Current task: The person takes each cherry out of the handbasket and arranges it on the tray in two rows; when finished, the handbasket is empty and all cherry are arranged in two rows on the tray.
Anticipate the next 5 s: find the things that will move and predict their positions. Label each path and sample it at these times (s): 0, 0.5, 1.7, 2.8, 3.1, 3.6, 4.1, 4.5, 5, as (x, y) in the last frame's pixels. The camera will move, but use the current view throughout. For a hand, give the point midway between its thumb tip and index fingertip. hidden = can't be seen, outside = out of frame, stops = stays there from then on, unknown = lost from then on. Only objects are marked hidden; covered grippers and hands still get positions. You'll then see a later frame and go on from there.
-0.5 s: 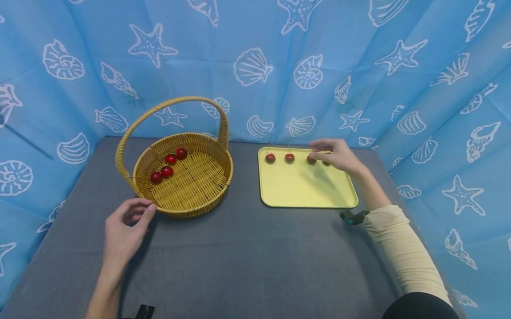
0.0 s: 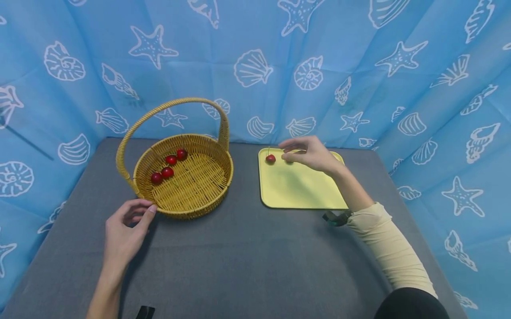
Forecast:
red cherry: (181, 154) (181, 154) (181, 154) (179, 159) (182, 162) (183, 155) (190, 150) (217, 148) (268, 157)
right hand: (286, 152) (252, 154) (184, 143) (183, 161) (185, 163) (186, 156) (192, 153) (222, 150) (270, 159)

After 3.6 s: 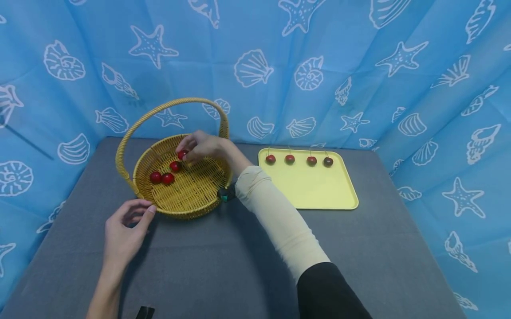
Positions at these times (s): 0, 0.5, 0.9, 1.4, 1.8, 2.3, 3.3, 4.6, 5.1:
red cherry: (183, 155) (190, 150) (217, 148) (268, 157) (273, 172) stops
right hand: (186, 156) (192, 153) (221, 150) (270, 159) (277, 174) (276, 178) (277, 171) (223, 156) (193, 151)

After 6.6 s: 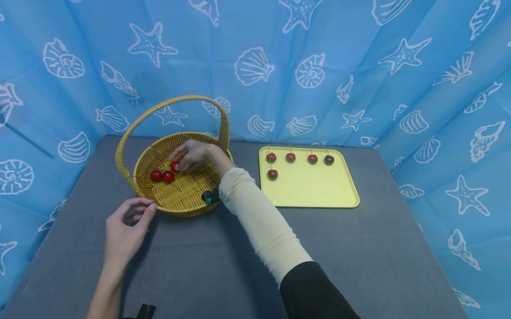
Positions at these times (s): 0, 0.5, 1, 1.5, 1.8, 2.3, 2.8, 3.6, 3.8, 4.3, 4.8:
red cherry: (175, 166) (176, 171) (175, 170) (181, 157) (191, 153) (227, 154) (271, 155) (291, 173) stops
right hand: (178, 164) (181, 170) (180, 172) (185, 160) (192, 157) (229, 160) (274, 159) (295, 175) (296, 176) (294, 176) (299, 173)

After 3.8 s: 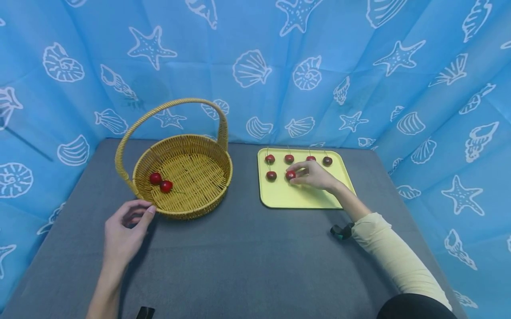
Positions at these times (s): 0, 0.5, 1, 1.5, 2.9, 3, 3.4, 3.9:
right hand: (294, 177) (293, 177) (298, 174) (293, 168) (228, 158) (222, 158) (196, 160) (171, 162)

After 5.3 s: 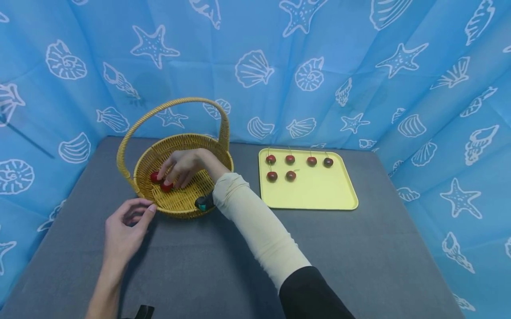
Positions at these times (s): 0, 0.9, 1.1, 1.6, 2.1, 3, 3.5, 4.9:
red cherry: (167, 186) (170, 178) (174, 170) (203, 159) (256, 153) (307, 168) (312, 172) (312, 177)
right hand: (167, 181) (173, 179) (178, 171) (204, 160) (259, 158) (310, 168) (315, 174) (316, 179)

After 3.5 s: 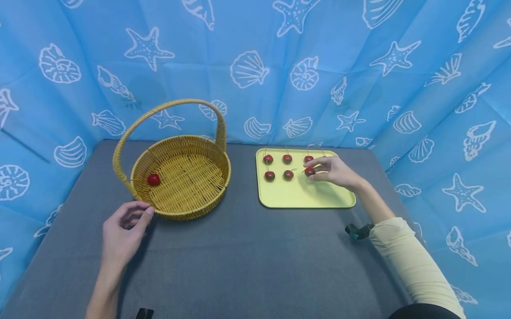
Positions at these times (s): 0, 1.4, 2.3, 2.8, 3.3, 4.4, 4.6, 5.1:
right hand: (313, 173) (313, 178) (293, 165) (252, 161) (202, 158) (158, 166) (157, 172) (159, 182)

